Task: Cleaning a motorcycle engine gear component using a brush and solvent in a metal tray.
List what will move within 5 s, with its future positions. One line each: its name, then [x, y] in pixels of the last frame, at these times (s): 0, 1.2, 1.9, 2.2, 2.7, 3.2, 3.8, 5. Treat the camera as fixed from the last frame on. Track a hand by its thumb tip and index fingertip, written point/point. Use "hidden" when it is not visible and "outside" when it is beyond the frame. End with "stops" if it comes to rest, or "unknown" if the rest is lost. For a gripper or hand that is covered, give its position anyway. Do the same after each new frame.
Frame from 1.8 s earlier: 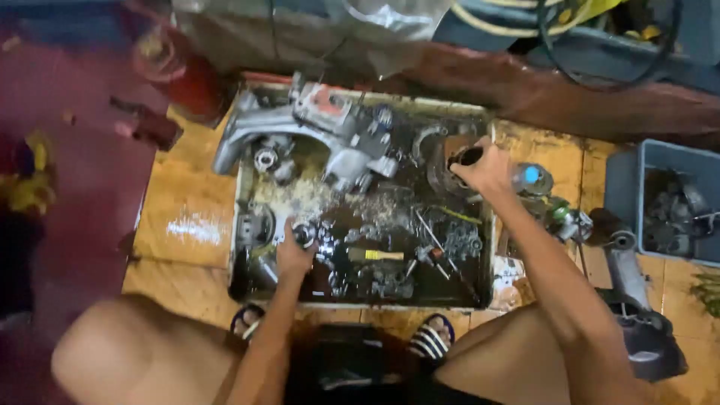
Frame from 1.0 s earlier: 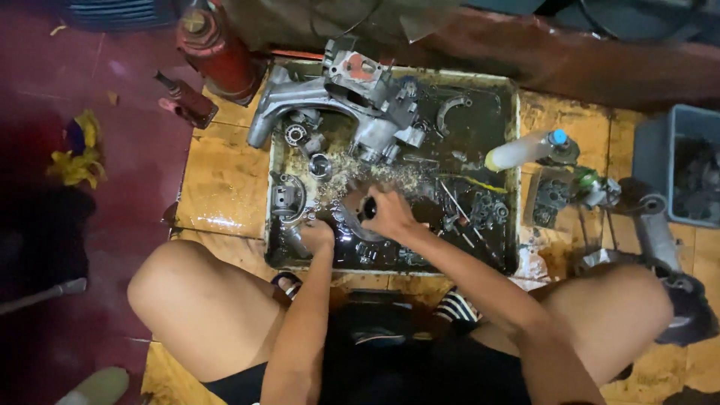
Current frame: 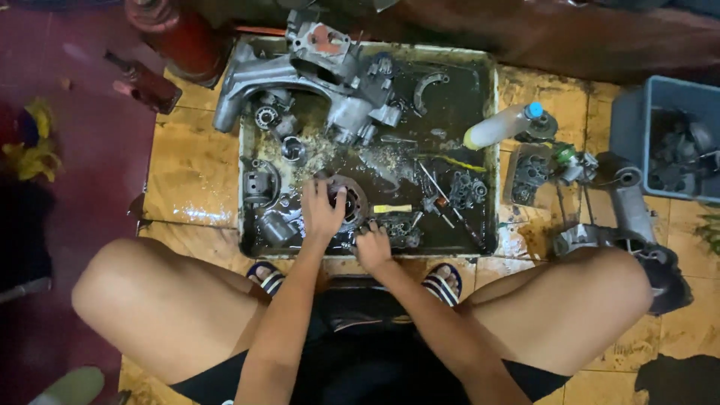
yellow-handled brush: [389, 208] [389, 208] [389, 208] [389, 208] [389, 208] [389, 208] [386, 209] [401, 189]
left hand: [340, 188]/[330, 186] [361, 204]/[348, 192] [360, 203]/[349, 191] [361, 202]/[349, 191] [360, 202]/[351, 190] [360, 201]/[350, 190] [355, 205]/[347, 196] [353, 209]/[345, 203]
right hand: [351, 249]/[359, 242] [381, 233]/[383, 220] [374, 227]/[375, 222] [383, 218]/[387, 214] [381, 244]/[391, 218] [407, 234]/[411, 204] [401, 223]/[401, 203] [402, 198]/[406, 192]

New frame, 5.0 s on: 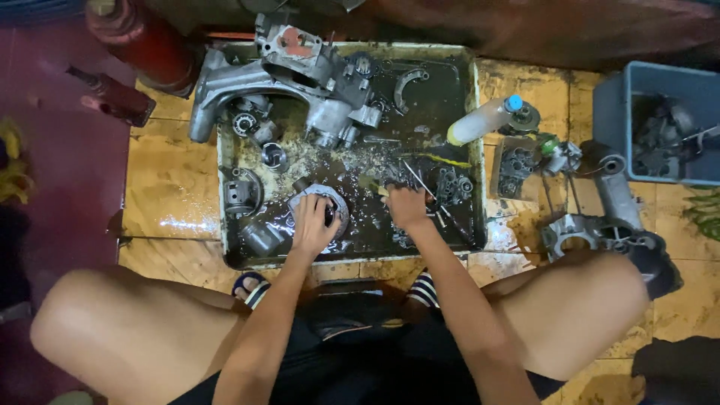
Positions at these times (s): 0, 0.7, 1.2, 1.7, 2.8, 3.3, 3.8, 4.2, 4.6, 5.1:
yellow-handled brush: [384, 192] [381, 192] [362, 178] [358, 177] [355, 183] [357, 182] [357, 174] [359, 198] [351, 228] [351, 219]
left hand: [336, 215]/[328, 209] [339, 235]/[329, 210] [371, 214]/[369, 202] [379, 224]/[375, 198] [330, 242]/[335, 226] [333, 229]/[327, 199] [332, 228]/[328, 196] [337, 229]/[328, 197] [326, 229]/[316, 213] [326, 248]/[324, 214]
right hand: [386, 201]/[390, 194] [399, 193]/[394, 189] [376, 196]/[370, 188] [374, 192]/[372, 188] [365, 197]/[365, 200] [369, 199]/[365, 202] [374, 195]/[370, 198] [374, 213]/[369, 215] [362, 247]/[358, 253] [364, 247]/[361, 248]

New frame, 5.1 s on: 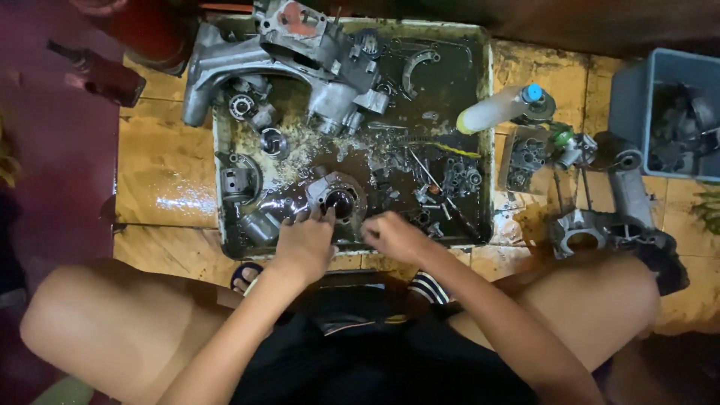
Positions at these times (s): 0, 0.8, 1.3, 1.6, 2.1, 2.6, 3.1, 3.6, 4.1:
yellow-handled brush: [361, 228] [371, 210] [370, 200] [369, 190] [370, 207] [362, 184] [366, 202] [366, 205] [364, 190]
left hand: [331, 249]/[329, 212] [333, 234]/[335, 208] [340, 248]/[341, 217] [342, 246]/[339, 218] [344, 247]/[339, 219] [343, 248]/[338, 218] [344, 246]/[339, 218] [331, 225]/[337, 218] [342, 226]/[341, 208]
right hand: [370, 246]/[367, 246] [376, 212]/[374, 217] [375, 207]/[371, 206] [374, 194]/[370, 199] [375, 210]/[375, 220] [370, 190]/[362, 191] [374, 205]/[368, 208] [374, 217]/[370, 221] [367, 200]/[361, 203]

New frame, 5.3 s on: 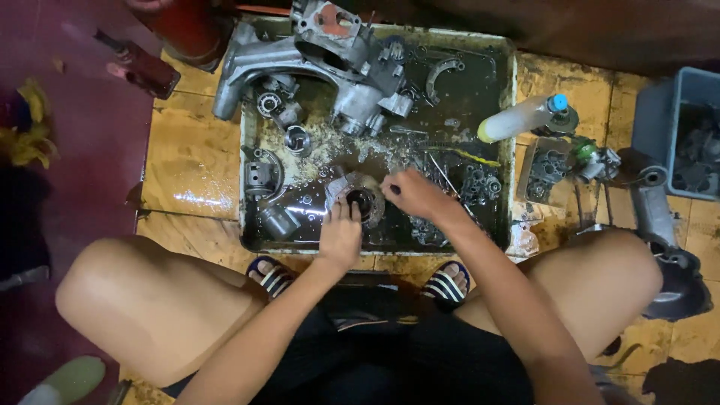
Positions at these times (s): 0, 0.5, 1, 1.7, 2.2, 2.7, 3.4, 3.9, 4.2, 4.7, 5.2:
yellow-handled brush: [381, 187] [360, 179] [329, 185] [334, 178] [365, 180] [368, 183] [380, 183] [377, 177] [386, 200] [379, 172] [362, 174]
left hand: [359, 243]/[354, 204] [355, 263]/[363, 226] [350, 269]/[364, 234] [356, 262]/[364, 236] [358, 257]/[362, 233] [358, 259]/[362, 235] [365, 260]/[366, 237] [365, 259]/[366, 239] [369, 260]/[367, 238] [368, 262]/[367, 239] [362, 254]/[374, 216]
right hand: [385, 196]/[384, 200] [368, 187]/[364, 183] [336, 189]/[334, 194] [330, 180]/[340, 180] [369, 190]/[369, 193] [371, 190]/[370, 190] [383, 187]/[383, 188] [381, 177]/[382, 182] [387, 200]/[385, 204] [383, 174]/[380, 175] [363, 179]/[366, 179]

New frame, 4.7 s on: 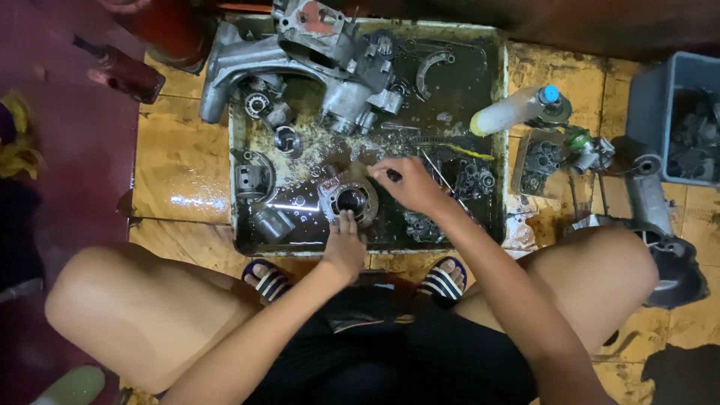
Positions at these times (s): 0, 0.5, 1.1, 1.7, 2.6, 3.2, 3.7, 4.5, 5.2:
yellow-handled brush: [369, 172] [352, 174] [339, 181] [336, 192] [324, 210] [342, 253] [359, 250] [375, 238] [405, 201]
left hand: [363, 262]/[361, 238] [357, 254]/[367, 215] [351, 252]/[358, 218] [350, 254]/[358, 219] [355, 286]/[369, 252] [354, 202]/[358, 189] [351, 215]/[353, 190] [342, 209]/[351, 195] [356, 221]/[352, 190]
right hand: [373, 174]/[370, 175] [354, 180]/[357, 179] [346, 189]/[345, 193] [339, 197]/[336, 201] [320, 216]/[324, 218] [342, 268]/[346, 270] [366, 260]/[370, 264] [387, 257]/[385, 259] [399, 242]/[401, 216]

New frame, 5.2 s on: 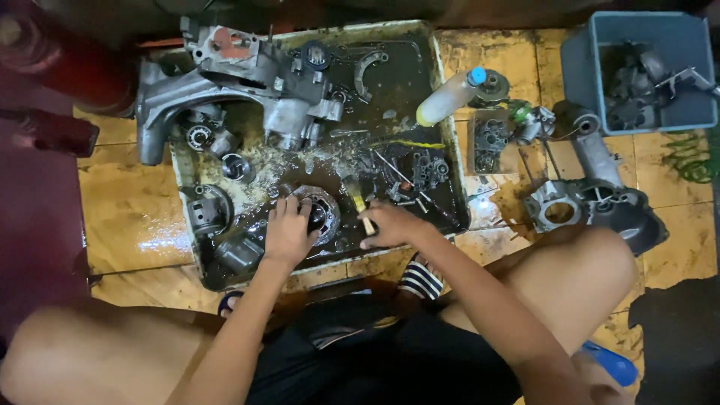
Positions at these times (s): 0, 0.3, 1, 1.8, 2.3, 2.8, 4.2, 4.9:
yellow-handled brush: [360, 205] [348, 216] stops
plastic solvent bottle with blue cap: [450, 97] [451, 97] [400, 128] [390, 199] [401, 205] [401, 210] [384, 223] [372, 171]
left hand: [316, 235]/[306, 205] [317, 234]/[308, 204] [317, 232]/[307, 205] [290, 229]/[281, 220] [291, 230]/[282, 220] [291, 231]/[281, 221] [276, 243]/[272, 238] [276, 253]/[273, 215]
right hand: [360, 247]/[359, 221] [428, 120]/[471, 107] [395, 158]/[396, 113] [378, 218]/[358, 194] [391, 226]/[372, 200] [389, 232]/[372, 203] [366, 234]/[355, 220] [342, 183]/[336, 176]

